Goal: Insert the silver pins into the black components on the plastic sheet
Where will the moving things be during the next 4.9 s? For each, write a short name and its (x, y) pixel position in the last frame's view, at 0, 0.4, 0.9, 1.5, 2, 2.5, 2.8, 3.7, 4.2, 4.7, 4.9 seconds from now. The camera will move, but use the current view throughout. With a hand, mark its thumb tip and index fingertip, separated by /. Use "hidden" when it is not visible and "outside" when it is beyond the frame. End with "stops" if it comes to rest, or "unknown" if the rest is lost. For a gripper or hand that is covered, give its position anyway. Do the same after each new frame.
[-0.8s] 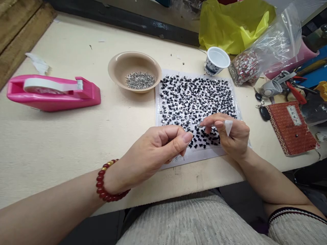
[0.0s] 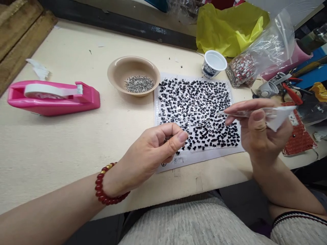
white plastic applicator stick: (258, 116) (231, 58) (219, 62) (223, 54) stops
handful of silver pins: hidden hidden (168, 140) (174, 150) (175, 150) hidden hidden (167, 134) stops
left hand: (190, 132)/(178, 149) (184, 126)/(171, 153) (193, 136)/(179, 148) (202, 159)/(185, 159) (203, 158)/(187, 159) (185, 132)/(192, 136) (183, 124)/(181, 141) (185, 129)/(181, 135) (190, 133)/(182, 141) stops
right hand: (252, 113)/(242, 107) (227, 54)/(229, 55) (217, 70)/(216, 72) (196, 156)/(196, 155) (196, 157)/(197, 159) (204, 127)/(204, 131) (201, 125)/(200, 129) (199, 126)/(199, 129) (201, 126)/(200, 126) (200, 125)/(199, 129) (199, 125)/(198, 129)

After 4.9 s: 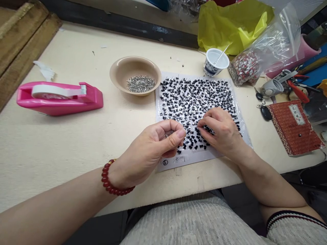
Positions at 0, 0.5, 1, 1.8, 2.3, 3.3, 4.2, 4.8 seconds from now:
handful of silver pins: (168, 135) (169, 135) (169, 135) hidden hidden hidden (187, 149) hidden
left hand: (192, 132)/(184, 139) (192, 132)/(184, 139) (192, 133)/(184, 139) (185, 127)/(183, 142) (177, 119)/(172, 137) (185, 125)/(177, 140) (217, 149)/(199, 158) (190, 129)/(179, 155)
right hand: (201, 124)/(200, 128) (200, 124)/(199, 128) (200, 131)/(199, 129) (202, 139)/(203, 143) (199, 133)/(198, 136) (196, 134)/(197, 135) (211, 154)/(210, 158) (210, 131)/(206, 135)

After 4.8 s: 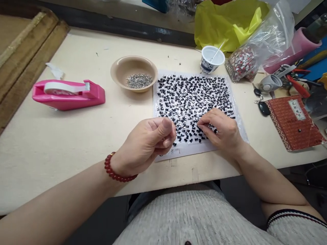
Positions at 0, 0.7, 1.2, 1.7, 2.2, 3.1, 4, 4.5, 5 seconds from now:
left hand: (176, 117)/(169, 143) (161, 116)/(159, 134) (170, 123)/(165, 141) (186, 152)/(178, 155) (184, 143)/(189, 153) (174, 127)/(178, 139) (188, 152)/(178, 158) (188, 149)/(186, 161) (182, 142)/(181, 155)
right hand: (203, 124)/(200, 128) (199, 125)/(199, 129) (199, 125)/(199, 128) (193, 150)/(193, 144) (200, 134)/(200, 138) (197, 121)/(200, 125) (196, 147)/(194, 145) (195, 149)/(195, 153) (203, 119)/(203, 123)

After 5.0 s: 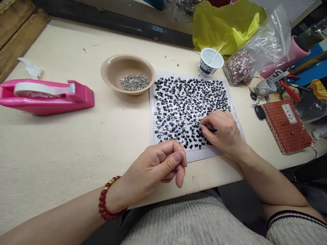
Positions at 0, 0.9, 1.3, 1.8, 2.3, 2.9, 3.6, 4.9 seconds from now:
handful of silver pins: hidden (167, 162) (171, 168) hidden hidden hidden (173, 158) (176, 176)
left hand: (185, 151)/(183, 166) (191, 159)/(182, 170) (196, 177)/(185, 180) (190, 155)/(194, 162) (189, 151)/(192, 171) (190, 155)/(194, 174) (175, 139)/(190, 151) (201, 181)/(194, 185)
right hand: (203, 123)/(203, 128) (204, 125)/(205, 127) (194, 178)/(194, 179) (212, 126)/(210, 130) (207, 122)/(207, 126) (206, 122)/(207, 126) (205, 157)/(203, 158) (199, 178)/(199, 178)

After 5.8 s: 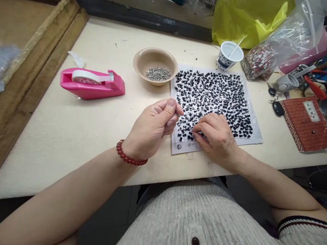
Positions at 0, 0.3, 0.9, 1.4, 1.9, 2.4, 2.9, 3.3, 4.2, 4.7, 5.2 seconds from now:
handful of silver pins: hidden hidden hidden (178, 123) (178, 121) (174, 119) (171, 116) (169, 114) (176, 123) (167, 111) (171, 123)
left hand: (175, 101)/(181, 114) (177, 108)/(183, 106) (178, 105)/(184, 114) (170, 98)/(191, 107) (180, 106)/(191, 111) (191, 113)/(192, 120) (166, 98)/(176, 99) (172, 101)/(176, 102) (173, 92)/(194, 116) (159, 90)/(181, 92) (181, 98)/(182, 111)
right hand: (195, 130)/(195, 133) (194, 130)/(194, 133) (194, 129)/(193, 132) (188, 126)/(186, 125) (182, 116)/(189, 119) (192, 111)/(192, 115) (191, 130)/(189, 132) (187, 128)/(187, 131) (193, 120)/(188, 117) (172, 103)/(173, 111) (181, 106)/(185, 108)

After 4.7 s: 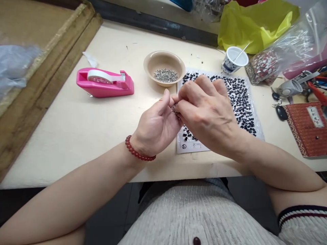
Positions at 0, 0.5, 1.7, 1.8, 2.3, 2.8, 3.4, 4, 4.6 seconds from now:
handful of silver pins: (175, 110) (179, 122) (172, 107) (171, 106) hidden hidden hidden hidden hidden
left hand: (168, 91)/(191, 93) (189, 99)/(191, 111) (183, 102)/(192, 98) (184, 102)/(189, 99) (188, 96)/(187, 113) (202, 107)/(193, 123) (198, 108)/(198, 123) (183, 99)/(188, 103) (186, 101)/(186, 108)
right hand: (181, 103)/(181, 111) (189, 106)/(193, 108) (190, 130)/(189, 134) (191, 130)/(190, 134) (191, 130)/(190, 135) (204, 122)/(201, 121) (205, 122)/(206, 126) (192, 131)/(193, 135) (192, 132)/(194, 136)

